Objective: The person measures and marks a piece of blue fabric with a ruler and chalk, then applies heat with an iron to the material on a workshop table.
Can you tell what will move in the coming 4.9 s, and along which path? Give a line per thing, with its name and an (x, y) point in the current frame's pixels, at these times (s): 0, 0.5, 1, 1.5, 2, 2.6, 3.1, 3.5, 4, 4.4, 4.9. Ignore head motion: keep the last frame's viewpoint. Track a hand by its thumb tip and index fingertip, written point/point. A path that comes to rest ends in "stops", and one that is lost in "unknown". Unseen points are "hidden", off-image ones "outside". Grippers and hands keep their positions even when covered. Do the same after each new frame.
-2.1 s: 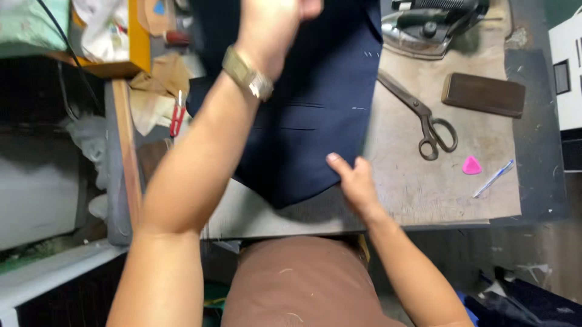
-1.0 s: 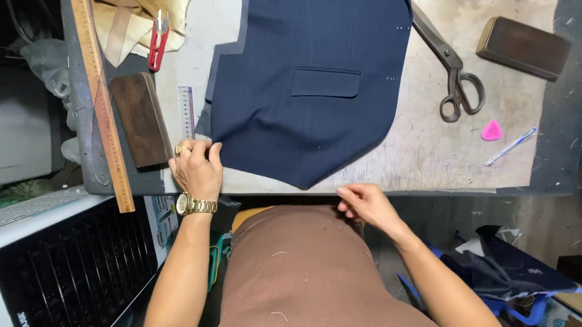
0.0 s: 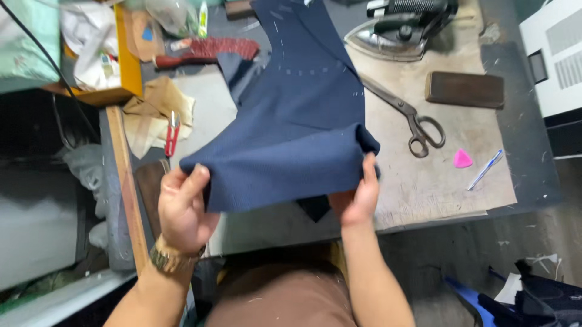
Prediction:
navy blue jacket panel: (286, 127) (224, 56) (288, 116) (289, 123) (294, 122) (276, 86) (295, 117) (291, 116) (293, 103) (294, 108) (297, 112)
left hand: (201, 164)/(205, 161) (81, 106)/(65, 114) (225, 187)/(223, 191) (215, 177)/(214, 180) (230, 183)/(222, 180) (174, 102)/(169, 94) (229, 174)/(228, 174) (226, 157)/(224, 148) (253, 140)/(245, 120) (270, 150)/(269, 130) (309, 185)/(307, 167)
right hand: (371, 149)/(348, 135) (354, 69)/(392, 41) (337, 149)/(338, 157) (329, 189)/(333, 200) (319, 208)/(316, 218) (345, 89)/(367, 81) (349, 155)/(361, 158) (310, 149)/(311, 144) (298, 143)/(302, 125) (306, 178)/(304, 167) (316, 202)/(317, 192)

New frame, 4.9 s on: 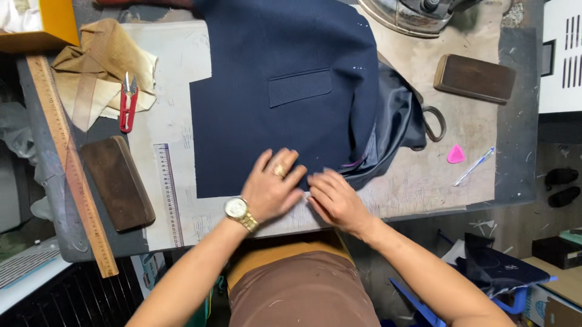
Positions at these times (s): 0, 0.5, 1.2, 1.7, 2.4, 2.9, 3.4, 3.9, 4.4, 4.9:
navy blue jacket panel: (293, 95) (299, 87) (299, 81) (301, 83) (294, 92) (296, 97) (296, 90) (298, 90) (297, 96) (288, 101)
left hand: (299, 182)/(299, 162) (303, 148)/(293, 148) (303, 141)/(292, 142) (299, 144)/(288, 147) (251, 168)/(248, 159) (227, 176)/(218, 166) (227, 173)/(218, 163) (225, 178)/(201, 162) (223, 181)/(199, 161) (215, 147)/(213, 133)
right hand: (306, 200)/(307, 189) (290, 168)/(284, 171) (316, 147)/(319, 149) (314, 150)/(316, 153) (356, 164)/(361, 168) (348, 130)/(371, 122) (373, 117)/(401, 114) (401, 157)/(385, 151) (357, 162)/(389, 147) (324, 139)/(328, 128)

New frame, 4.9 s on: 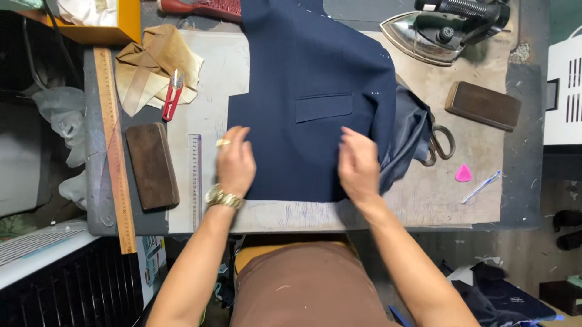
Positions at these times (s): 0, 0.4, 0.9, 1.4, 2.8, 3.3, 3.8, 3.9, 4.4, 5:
navy blue jacket panel: (316, 107) (318, 99) (318, 102) (341, 93) (320, 106) (320, 109) stops
left hand: (245, 143)/(245, 129) (280, 132)/(277, 108) (258, 158)/(238, 141) (280, 126)/(278, 120) (282, 121)/(283, 99) (278, 163)/(277, 140) (265, 153)/(270, 143) (282, 150)/(287, 140) (259, 110)/(256, 99) (224, 185)/(225, 177)
right hand: (345, 144)/(349, 133) (312, 132)/(322, 114) (282, 179)/(285, 150) (331, 126)/(329, 139) (316, 134)/(327, 115) (309, 151)/(314, 136) (280, 199)/(281, 191) (287, 189)/(288, 181) (318, 137)/(325, 126) (298, 188)/(300, 176)

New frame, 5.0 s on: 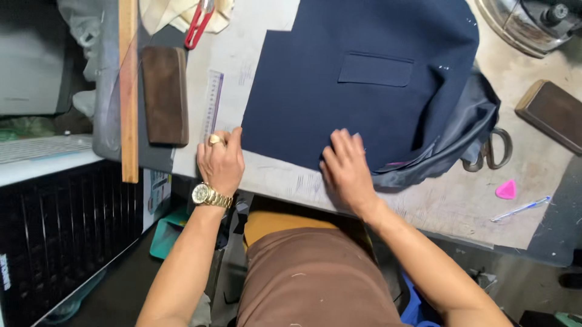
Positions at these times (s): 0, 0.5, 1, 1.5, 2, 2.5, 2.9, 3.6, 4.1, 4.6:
long wooden ruler: (128, 73) (128, 73) (128, 73) (128, 73) (128, 73) (128, 73) (132, 63) (135, 72) (121, 10) (189, 86)
left hand: (239, 137)/(242, 129) (235, 162)/(238, 153) (195, 131)/(176, 113) (192, 125)/(174, 106) (204, 164)/(200, 152) (127, 135)/(121, 124) (129, 149)/(116, 134) (128, 55)/(122, 57) (126, 51)/(116, 44) unknown
right hand: (319, 161)/(324, 148) (266, 190)/(264, 180) (257, 205)/(252, 198) (247, 194)/(246, 182) (419, 211)/(413, 210) (508, 203)/(502, 203) (502, 200)/(490, 202) (452, 222)/(448, 220) (460, 237)/(456, 236) (499, 195)/(516, 198)

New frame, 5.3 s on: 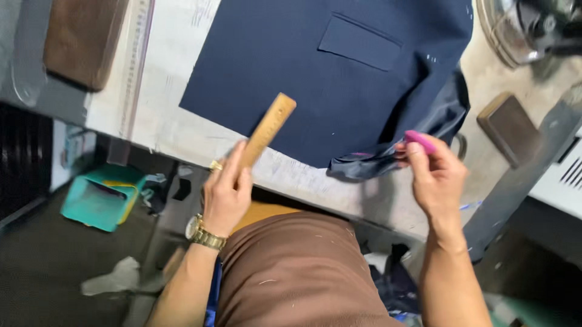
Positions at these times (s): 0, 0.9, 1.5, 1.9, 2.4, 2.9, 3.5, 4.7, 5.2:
long wooden ruler: (241, 168) (283, 197) (288, 187) (289, 187) (287, 188) (284, 189) (191, 140) (205, 104) (167, 127)
pink triangular tailor's chalk: (420, 142) (323, 135) (326, 133) (325, 134) (318, 138) (320, 142) (324, 81) outside outside
left hand: (244, 166)/(242, 143) (291, 191)/(285, 171) (290, 190)/(286, 170) (289, 189)/(285, 170) (289, 190)/(285, 170) (287, 190)/(283, 172) (203, 139)/(189, 120) (204, 133)/(188, 115) (184, 142)/(164, 126)
right hand: (413, 143)/(411, 134) (319, 138)/(316, 137) (321, 139)/(320, 137) (321, 139)/(319, 138) (319, 142)/(320, 135) (323, 146)/(324, 141) (323, 84)/(325, 81) outside outside

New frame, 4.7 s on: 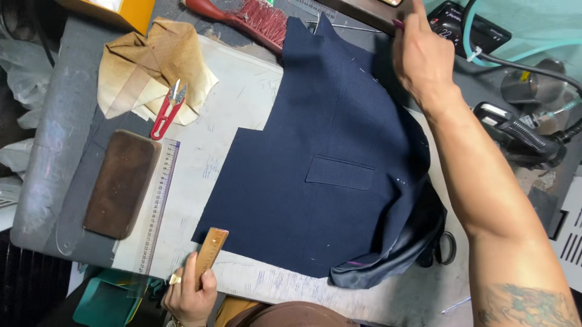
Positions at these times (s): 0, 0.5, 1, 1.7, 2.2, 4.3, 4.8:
long wooden ruler: (205, 259) (180, 277) (180, 280) (172, 280) (176, 276) hidden hidden
pink triangular tailor's chalk: (398, 24) (303, 151) (228, 218) (210, 221) (205, 223) (362, 15) (366, 16)
left hand: (205, 270)/(192, 253) (188, 281)/(171, 270) (189, 279)/(177, 266) (182, 282)/(172, 263) (182, 281)/(173, 262) unknown
right hand: (399, 31)/(409, 29) (302, 156)/(299, 151) (225, 222)/(225, 219) (208, 228)/(211, 218) (203, 230)/(208, 220) (372, 34)/(373, 29) (376, 34)/(378, 29)

